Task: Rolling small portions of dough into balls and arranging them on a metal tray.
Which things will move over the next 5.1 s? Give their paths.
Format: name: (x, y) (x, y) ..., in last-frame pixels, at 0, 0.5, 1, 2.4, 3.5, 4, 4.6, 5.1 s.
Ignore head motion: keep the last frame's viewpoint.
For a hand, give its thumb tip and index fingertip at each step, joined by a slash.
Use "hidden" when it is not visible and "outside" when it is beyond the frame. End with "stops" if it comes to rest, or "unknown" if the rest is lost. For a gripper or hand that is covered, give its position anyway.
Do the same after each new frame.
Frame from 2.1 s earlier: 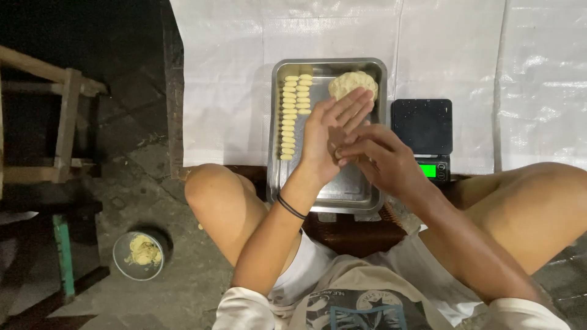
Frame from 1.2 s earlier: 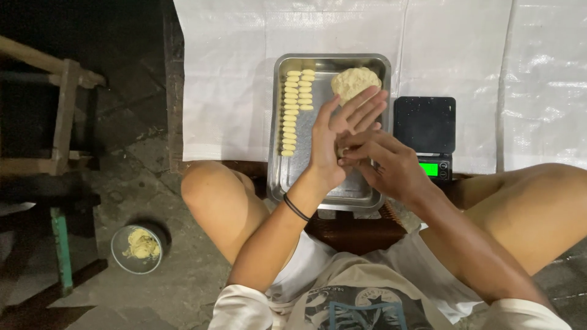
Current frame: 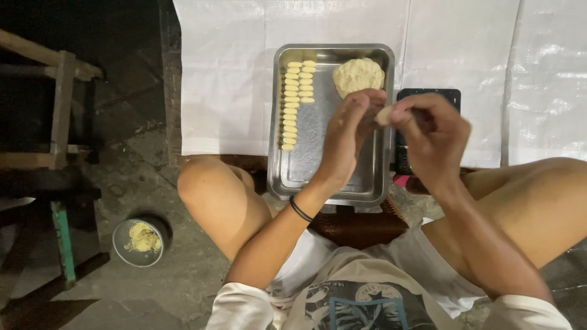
small oval dough piece: (384, 116) (398, 108) hidden hidden hidden hidden hidden hidden
left hand: (364, 99)/(383, 93) (389, 118)/(392, 105) (360, 103)/(383, 83) (372, 166)/(373, 91) (340, 123)/(408, 100) (380, 130)/(381, 80) (345, 104)/(395, 83) (390, 156)/(398, 108)
right hand: (391, 106)/(396, 110) (406, 103)/(413, 105) (368, 122)/(370, 110) (358, 182)/(332, 127) (345, 187)/(327, 135) (347, 169)/(335, 117) (347, 154)/(345, 100) (342, 166)/(333, 112)

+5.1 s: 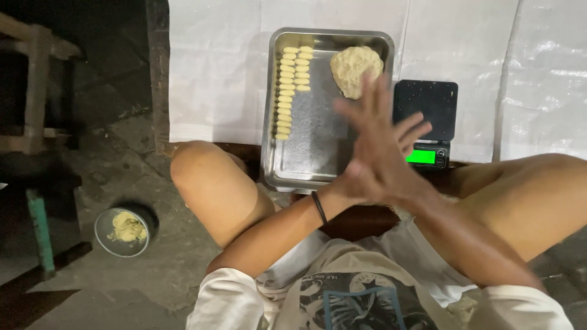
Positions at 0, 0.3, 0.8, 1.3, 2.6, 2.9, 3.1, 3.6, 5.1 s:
left hand: (396, 152)/(405, 105) (375, 144)/(385, 86) (349, 105)/(403, 89) (385, 134)/(403, 90) (359, 112)/(392, 89) (358, 105)/(401, 83) (366, 124)/(394, 93) (383, 121)/(387, 83) (376, 137)/(409, 103)
right hand: (348, 161)/(341, 106) (349, 157)/(345, 102) (348, 166)/(343, 106) (360, 141)/(359, 85) (357, 138)/(359, 81) (356, 144)/(358, 87) (345, 177)/(337, 117) (353, 148)/(356, 86) (341, 170)/(330, 106)

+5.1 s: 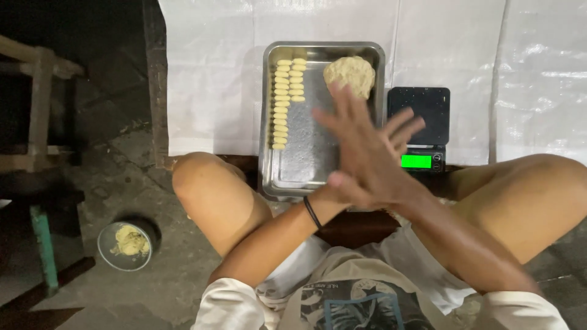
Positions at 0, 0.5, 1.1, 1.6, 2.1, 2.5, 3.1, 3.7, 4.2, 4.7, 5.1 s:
left hand: (365, 140)/(396, 104) (336, 100)/(377, 76) (330, 104)/(385, 82) (354, 134)/(375, 80) (325, 113)/(390, 88) (332, 105)/(384, 82) (357, 124)/(399, 102) (375, 140)/(416, 128) (343, 117)/(387, 95) (375, 138)/(383, 97) (398, 155)/(384, 102)
right hand: (331, 173)/(317, 111) (341, 146)/(341, 92) (333, 168)/(326, 113) (344, 144)/(336, 88) (333, 175)/(319, 123) (341, 152)/(335, 97) (332, 182)/(315, 126) (349, 168)/(336, 117) (333, 172)/(326, 119) (340, 146)/(339, 91) (341, 162)/(331, 103)

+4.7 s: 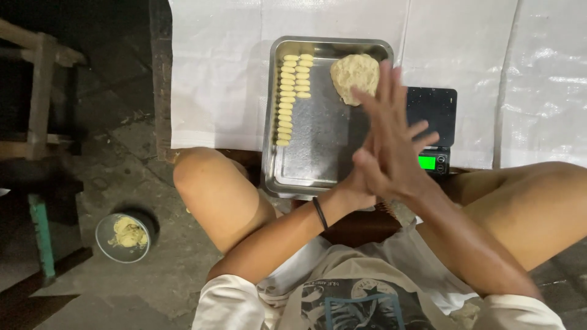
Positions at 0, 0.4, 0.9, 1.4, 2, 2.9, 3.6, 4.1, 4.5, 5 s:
left hand: (386, 139)/(395, 98) (407, 157)/(395, 103) (344, 165)/(394, 94) (392, 144)/(395, 98) (361, 116)/(386, 87) (389, 161)/(389, 108) (354, 184)/(375, 109) (339, 106)/(399, 87) (351, 101)/(400, 79) (398, 159)/(389, 103)
right hand: (351, 146)/(353, 90) (352, 162)/(345, 101) (347, 170)/(343, 106) (358, 152)/(352, 91) (350, 161)/(348, 99) (347, 190)/(332, 127) (339, 195)/(329, 127) (341, 184)/(335, 122) (346, 156)/(350, 90) (345, 174)/(334, 107)

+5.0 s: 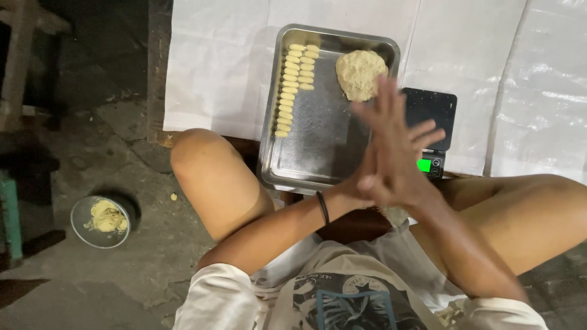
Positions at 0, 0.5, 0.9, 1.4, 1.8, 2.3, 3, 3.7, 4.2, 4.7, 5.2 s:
small oval dough piece: hidden hidden hidden hidden hidden hidden hidden hidden (399, 147) (390, 102) (421, 87)
left hand: (407, 163)/(403, 107) (350, 113)/(398, 83) (343, 97)/(405, 81) (370, 113)/(404, 91) (379, 117)/(414, 91) (386, 127)/(406, 101) (387, 124)/(404, 91) (392, 120)/(410, 87) (382, 112)/(419, 113) (362, 93)/(397, 79) (373, 92)/(384, 85)
right hand: (360, 173)/(353, 104) (353, 168)/(347, 101) (352, 188)/(338, 120) (381, 121)/(388, 68) (396, 117)/(397, 63) (421, 113)/(419, 59) (415, 119)/(415, 64) (419, 114)/(418, 65) (419, 99)/(421, 60) (394, 121)/(398, 96) (426, 91)/(415, 93)

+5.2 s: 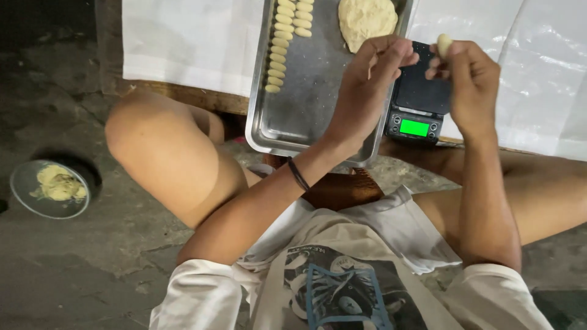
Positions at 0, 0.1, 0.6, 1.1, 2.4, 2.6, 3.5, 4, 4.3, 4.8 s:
small oval dough piece: (444, 45) (426, 46) hidden hidden (301, 34) stops
small bit of dough: hidden hidden hidden hidden hidden hidden hidden hidden (411, 24) (440, 69)
right hand: (449, 51)/(435, 52) (428, 56)/(424, 49) (341, 55)/(338, 41) (321, 49)/(319, 39) (359, 29)/(357, 20) (367, 25)/(363, 20) (369, 27)/(365, 15) (369, 29)/(371, 24) (411, 26)/(408, 19) (449, 57)/(444, 63)

